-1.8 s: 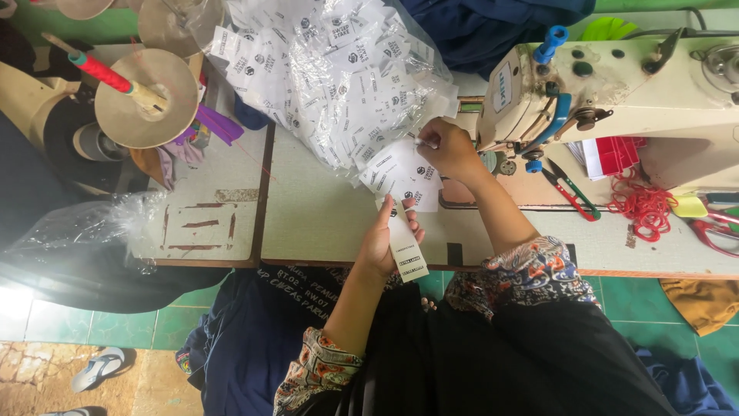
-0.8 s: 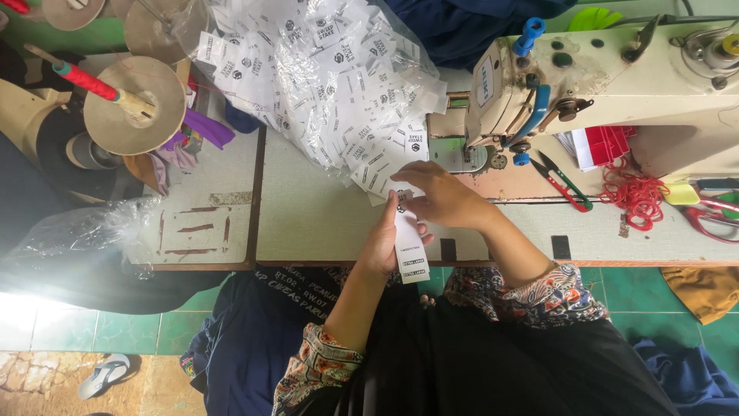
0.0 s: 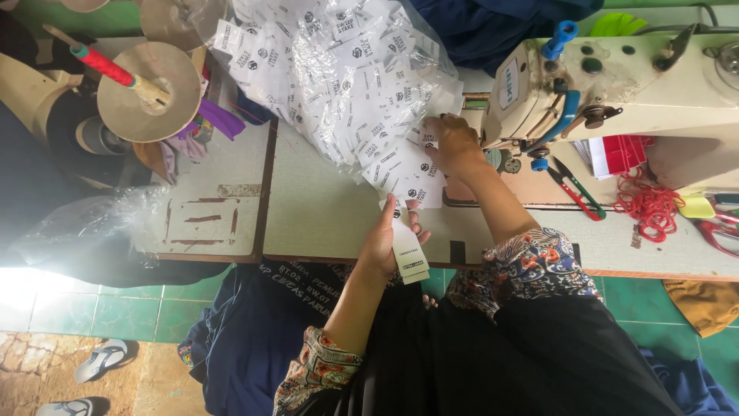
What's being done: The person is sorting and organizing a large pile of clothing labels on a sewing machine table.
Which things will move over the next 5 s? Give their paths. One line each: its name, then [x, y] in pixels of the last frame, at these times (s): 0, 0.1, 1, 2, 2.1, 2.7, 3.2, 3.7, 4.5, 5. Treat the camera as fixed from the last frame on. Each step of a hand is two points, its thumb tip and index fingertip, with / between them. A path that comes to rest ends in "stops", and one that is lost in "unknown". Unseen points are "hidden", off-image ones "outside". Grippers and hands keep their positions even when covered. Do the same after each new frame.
stack of white clothing labels: [406, 245] [407, 243] [409, 238] [418, 250] [415, 249] [388, 238] [398, 238] [406, 245] [414, 248] [402, 248]
white printed clothing label: [418, 141] [422, 142] [428, 208] [416, 237] hidden hidden hidden hidden hidden hidden
white printed clothing label: hidden hidden hidden [400, 186] [400, 186] [407, 189] [430, 204] [403, 227] [412, 236] hidden
left hand: [390, 195]/[417, 206] [390, 195]/[417, 204] [377, 183]/[426, 192] [424, 209]/[439, 217] [418, 206]/[438, 211] [365, 193]/[393, 194] [369, 191]/[412, 196] [367, 183]/[428, 189] [394, 196]/[432, 212] [385, 200]/[414, 207]
right hand: [429, 151]/[428, 125] [431, 151]/[431, 127] [436, 197]/[422, 187] [421, 207]/[407, 205] [417, 190]/[407, 179] [418, 203]/[424, 193] [440, 196]/[423, 178] [409, 207]/[404, 191] [407, 215]/[397, 199] [413, 180]/[425, 174]

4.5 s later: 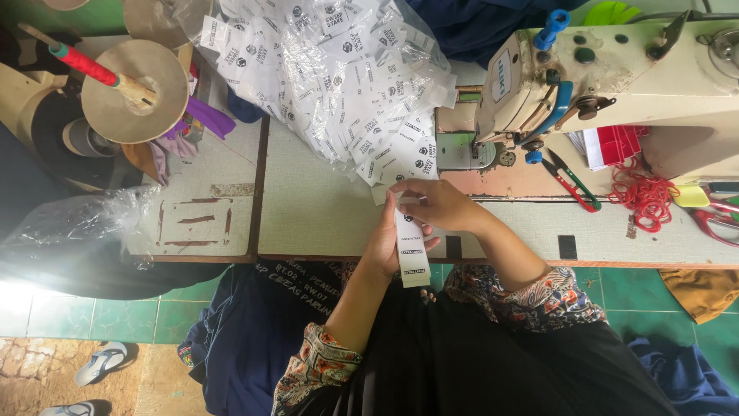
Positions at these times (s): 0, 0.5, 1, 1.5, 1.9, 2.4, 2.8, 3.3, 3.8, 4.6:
stack of white clothing labels: [411, 243] [399, 243] [389, 236] [402, 239] [409, 246] [413, 247] [411, 250] [406, 244] [404, 242] [410, 246]
white printed clothing label: hidden [399, 179] [397, 179] [430, 256] [410, 236] [412, 237] [411, 240] hidden hidden hidden
white printed clothing label: hidden hidden hidden hidden hidden hidden [396, 174] [396, 174] [397, 173] [410, 232]
left hand: [390, 191]/[428, 206] [381, 195]/[411, 202] [364, 191]/[393, 194] [381, 178]/[438, 187] [400, 192]/[434, 211] [400, 195]/[431, 211] [418, 207]/[429, 220] [403, 204]/[423, 206] [385, 196]/[416, 201] [398, 192]/[423, 206]
right hand: [403, 210]/[393, 194] [408, 174]/[420, 169] [402, 184]/[413, 174] [430, 235]/[405, 224] [416, 206]/[396, 183] [413, 201]/[403, 202] [412, 207]/[401, 212] [419, 173]/[418, 161] [413, 169]/[413, 164] [408, 196]/[396, 190]

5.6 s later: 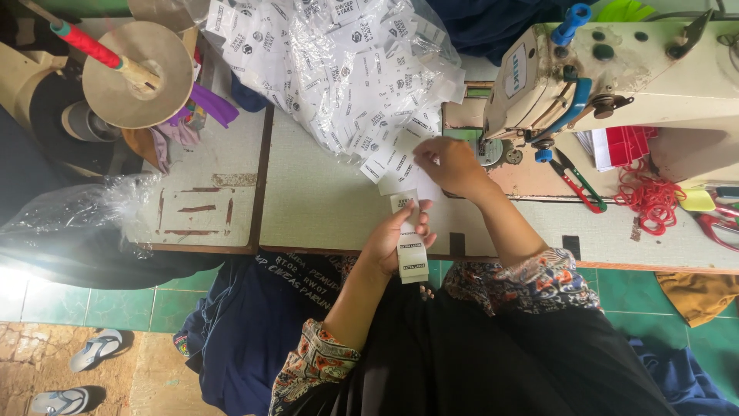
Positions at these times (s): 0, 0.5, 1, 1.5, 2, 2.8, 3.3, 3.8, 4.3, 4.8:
stack of white clothing labels: [410, 239] [400, 234] [398, 234] [399, 232] [407, 229] [405, 233] [422, 246] [424, 248] [407, 238] [406, 238]
white printed clothing label: [395, 153] [384, 159] [381, 160] [399, 169] [415, 231] [415, 242] [421, 238] [424, 241] hidden hidden
left hand: [411, 202]/[431, 206] [392, 197]/[409, 195] [389, 197]/[407, 194] [385, 193]/[407, 193] [367, 177]/[411, 179] [387, 189]/[410, 187] [429, 213]/[435, 216] [423, 203]/[443, 216] [399, 196]/[423, 197] [397, 196]/[421, 197]
right hand: [420, 158]/[416, 154] [399, 161]/[401, 150] [401, 161]/[398, 152] [415, 160]/[416, 160] [414, 203]/[407, 195] [411, 228]/[410, 222] [415, 197]/[407, 199] [424, 203]/[414, 199] [431, 168]/[436, 153] [427, 161]/[430, 154]

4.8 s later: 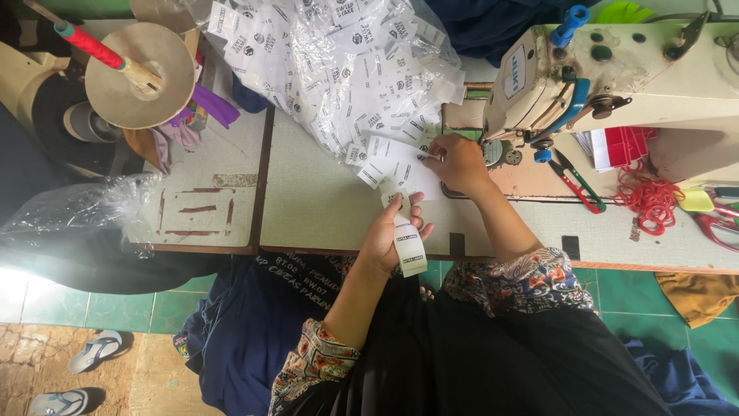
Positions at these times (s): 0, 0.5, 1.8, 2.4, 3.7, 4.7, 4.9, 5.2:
white printed clothing label: [402, 151] [456, 266] [414, 236] hidden hidden hidden hidden hidden
white printed clothing label: hidden hidden [383, 161] [382, 167] [410, 236] hidden hidden hidden
left hand: [397, 195]/[422, 196] [387, 182]/[446, 192] [419, 208]/[430, 208] [390, 193]/[416, 200] [406, 196]/[428, 212] [392, 191]/[425, 209] [389, 195]/[423, 210] [372, 191]/[422, 206]
right hand: [427, 160]/[430, 153] [429, 224]/[412, 217] [408, 197]/[401, 194] [395, 155]/[403, 148] [413, 194]/[400, 191] [404, 198]/[397, 198] [401, 198]/[394, 198] [397, 202]/[390, 199]

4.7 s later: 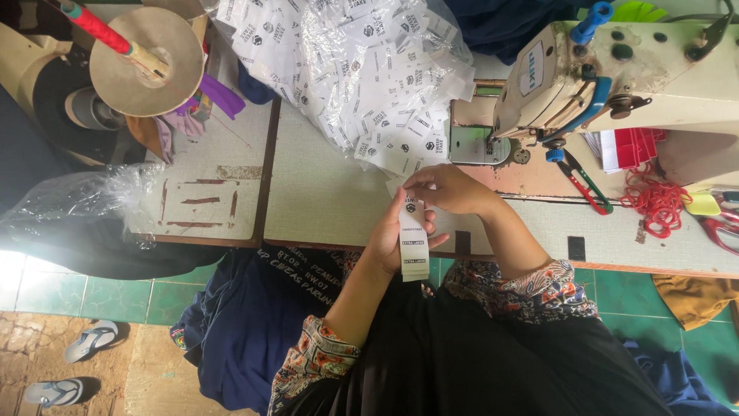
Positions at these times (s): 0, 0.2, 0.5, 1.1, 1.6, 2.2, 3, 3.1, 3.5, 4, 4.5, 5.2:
stack of white clothing labels: [413, 238] [410, 236] [409, 237] [408, 234] [408, 233] [400, 231] [411, 228] [417, 234] [407, 229] [410, 232] [426, 241] [436, 250]
white printed clothing label: hidden hidden hidden hidden hidden [385, 150] [424, 189] [405, 199] [407, 223] [414, 231] [426, 238] [436, 245]
left hand: [399, 186]/[431, 204] [395, 190]/[429, 206] [378, 186]/[429, 202] [385, 190]/[428, 202] [385, 188]/[426, 200] [387, 191]/[415, 195] [382, 186]/[419, 191] [382, 185]/[421, 187] [365, 197]/[414, 182] [388, 192]/[413, 187] [424, 204]/[440, 208] [437, 216]/[453, 215]
right hand: [412, 193]/[404, 193] [409, 193]/[401, 193] [405, 197]/[398, 194] [403, 190]/[396, 186] [398, 179]/[398, 188] [382, 159]/[392, 145] [415, 174]/[421, 147] [414, 194]/[412, 189] [414, 204]/[410, 201] [410, 208]/[407, 202] [422, 187]/[411, 179] [434, 208]/[420, 204]

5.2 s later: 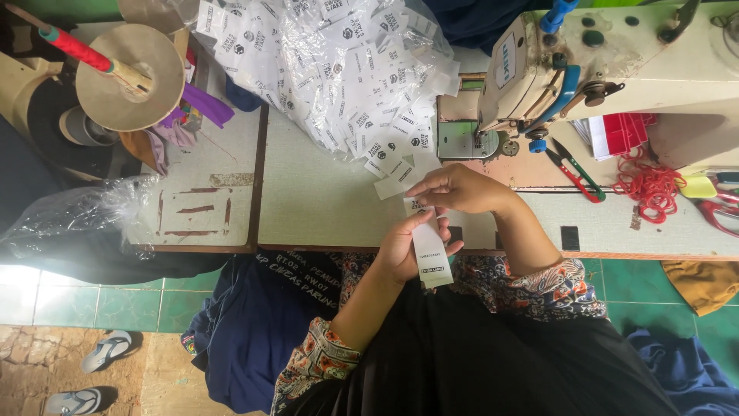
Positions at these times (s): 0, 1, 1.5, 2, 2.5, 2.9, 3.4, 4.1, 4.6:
stack of white clothing labels: [428, 245] [389, 226] [396, 226] [401, 225] [414, 234] [420, 247] [422, 248] [409, 241] [407, 238]
white printed clothing label: hidden [393, 147] [396, 222] [400, 224] [412, 228] [417, 239] [420, 239] hidden hidden
left hand: [430, 211]/[446, 210] [358, 197]/[390, 192] [355, 196]/[395, 178] [384, 194]/[405, 188] [404, 198]/[423, 200] [425, 212]/[437, 212] [420, 210]/[439, 212] [405, 204]/[417, 206] [400, 201]/[413, 203]
right hand: [423, 203]/[410, 201] [399, 167]/[403, 165] [397, 214]/[398, 208] [407, 218]/[403, 215] [423, 187]/[413, 173] [410, 215]/[395, 207] [417, 205]/[406, 203] [407, 126]/[419, 117] [410, 133]/[414, 128]

